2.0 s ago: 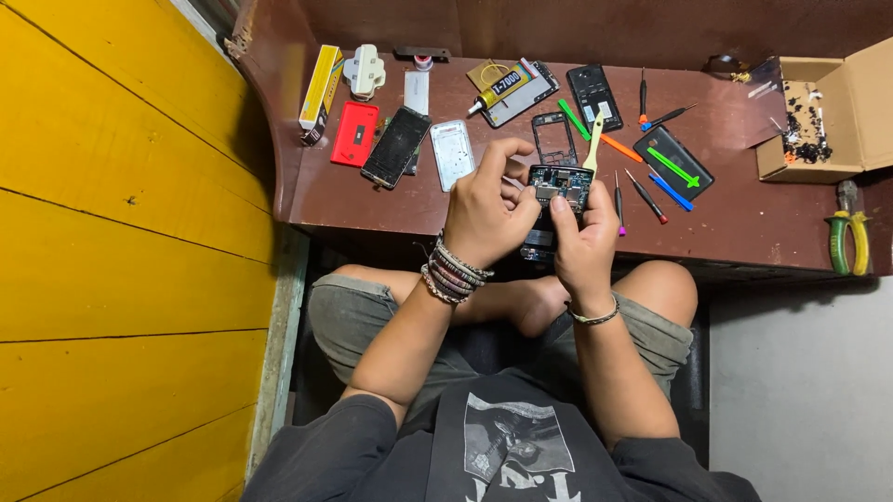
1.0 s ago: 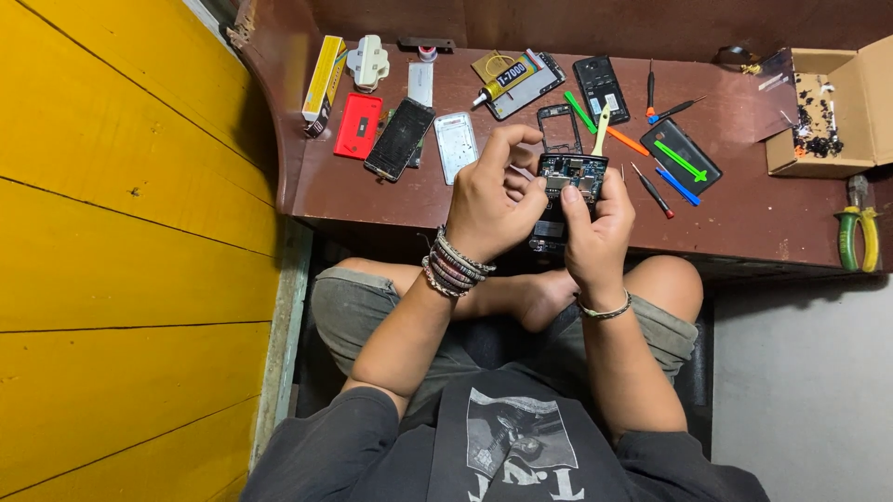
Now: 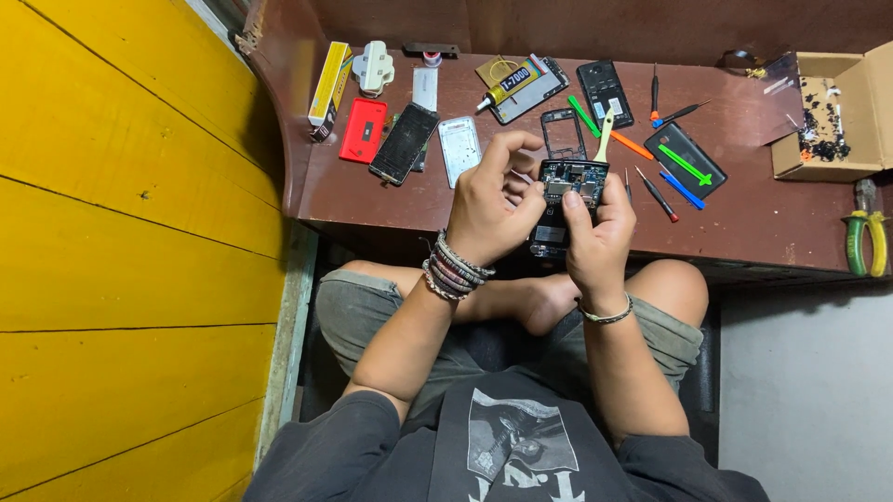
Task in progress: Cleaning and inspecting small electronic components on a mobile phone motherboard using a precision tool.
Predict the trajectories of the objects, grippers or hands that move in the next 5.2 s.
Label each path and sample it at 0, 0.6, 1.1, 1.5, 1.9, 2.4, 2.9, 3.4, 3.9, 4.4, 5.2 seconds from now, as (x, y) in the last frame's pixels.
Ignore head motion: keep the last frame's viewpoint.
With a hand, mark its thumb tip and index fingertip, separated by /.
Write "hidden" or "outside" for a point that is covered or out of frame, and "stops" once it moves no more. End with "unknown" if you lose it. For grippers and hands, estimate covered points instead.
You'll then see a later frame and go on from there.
opened phone with exposed motherboard: (567, 208) (565, 217) (567, 217) (567, 221) (569, 218) (563, 224) (558, 231) stops
thin precision tool: (522, 177) hidden hidden hidden (534, 195) (535, 203) (539, 207) (539, 209) (539, 209) hidden hidden
left hand: (531, 185)/(534, 142) (537, 189)/(533, 146) (538, 187)/(534, 148) (543, 193)/(549, 161) (547, 203)/(551, 171) (550, 210)/(557, 180) (552, 213)/(563, 190) (553, 213)/(564, 191) (549, 214)/(562, 193) (533, 205)/(538, 179) (531, 207)/(540, 179)
right hand: (565, 192)/(566, 188) (569, 194)/(566, 185) (569, 197)/(569, 186) (573, 201)/(569, 186) (551, 216)/(582, 158) (563, 223)/(565, 190) (557, 226)/(588, 155) (560, 232)/(576, 169) (566, 231)/(576, 172) (567, 234)/(570, 159) (567, 233)/(573, 161)

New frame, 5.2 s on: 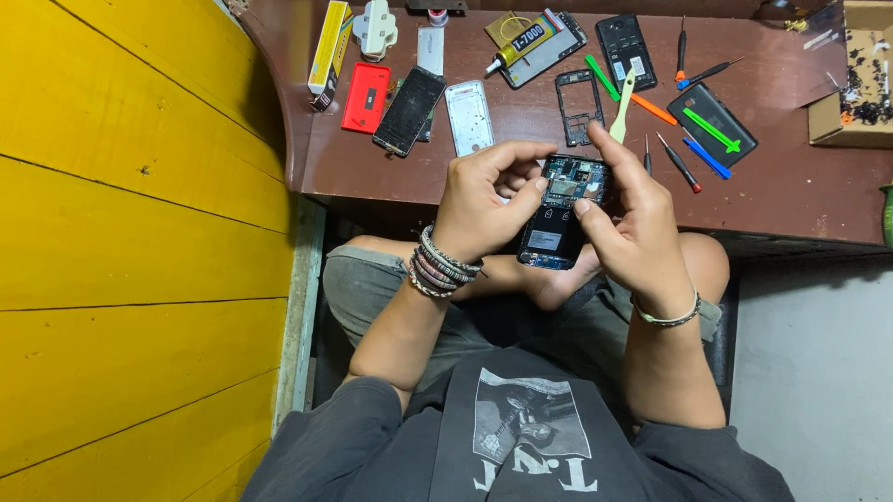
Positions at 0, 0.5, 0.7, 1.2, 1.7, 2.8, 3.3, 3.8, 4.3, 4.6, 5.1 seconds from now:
opened phone with exposed motherboard: (562, 211) (566, 207) (566, 207) (567, 208) (567, 210) (567, 215) (565, 216) (563, 231) (570, 242) stops
left hand: (541, 183)/(551, 152) (538, 184)/(551, 134) (538, 181)/(552, 134) (539, 185)/(556, 133) (538, 183)/(554, 136) (542, 188)/(543, 136) (542, 187)/(543, 137) (544, 195)/(546, 160) (546, 211)/(552, 171) (552, 211)/(556, 170) (544, 203)/(549, 166)
right hand: (579, 210)/(588, 131) (579, 211)/(595, 132) (579, 209)/(596, 131) (580, 211)/(596, 133) (580, 213)/(597, 136) (582, 215)/(597, 139) (581, 216)/(596, 140) (578, 229)/(590, 150) (578, 242)/(589, 160) (585, 242)/(599, 159) (576, 235)/(588, 159)

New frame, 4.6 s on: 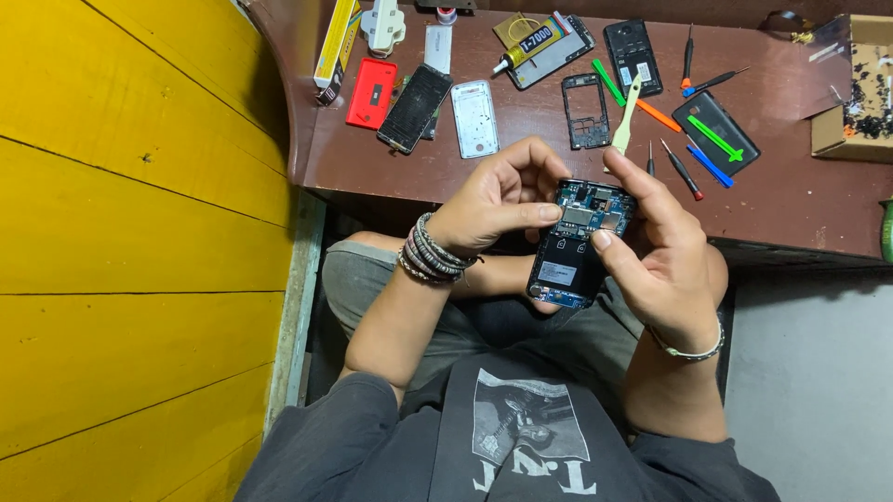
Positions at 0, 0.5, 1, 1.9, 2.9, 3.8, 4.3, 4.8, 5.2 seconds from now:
left hand: (559, 212)/(564, 171) (551, 204)/(557, 167) (550, 203)/(557, 169) (551, 201)/(558, 168) (570, 213)/(576, 183) (556, 193)/(563, 165) (532, 194)/(541, 168) (551, 206)/(554, 176) (556, 213)/(565, 190)
right hand: (591, 244)/(609, 161) (582, 236)/(598, 160) (584, 234)/(601, 158) (585, 238)/(598, 164) (583, 223)/(597, 162) (599, 215)/(602, 144) (577, 214)/(583, 149) (563, 220)/(580, 151) (565, 225)/(583, 158)

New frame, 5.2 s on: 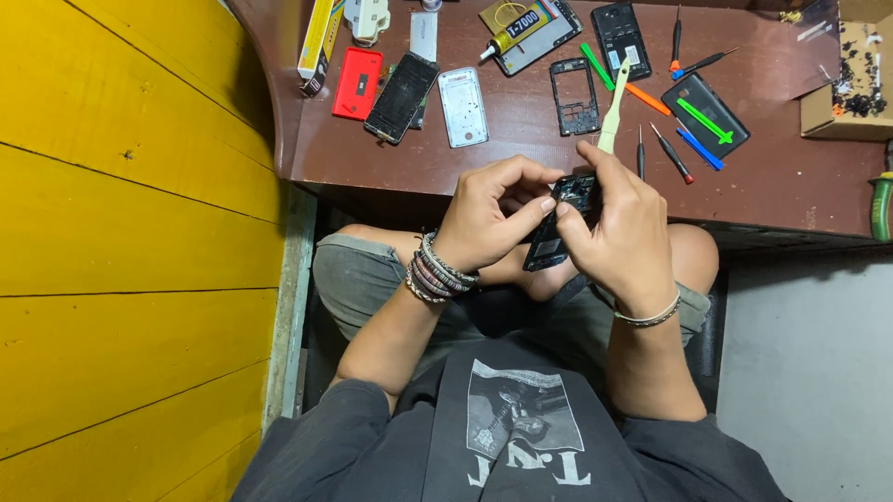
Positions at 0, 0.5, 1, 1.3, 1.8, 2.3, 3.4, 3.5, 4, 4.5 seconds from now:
left hand: (550, 202)/(558, 178) (547, 202)/(558, 182) (543, 200)/(553, 177) (541, 197)/(549, 174) (527, 187)/(537, 159) (529, 194)/(537, 166) (533, 196)/(539, 168) stops

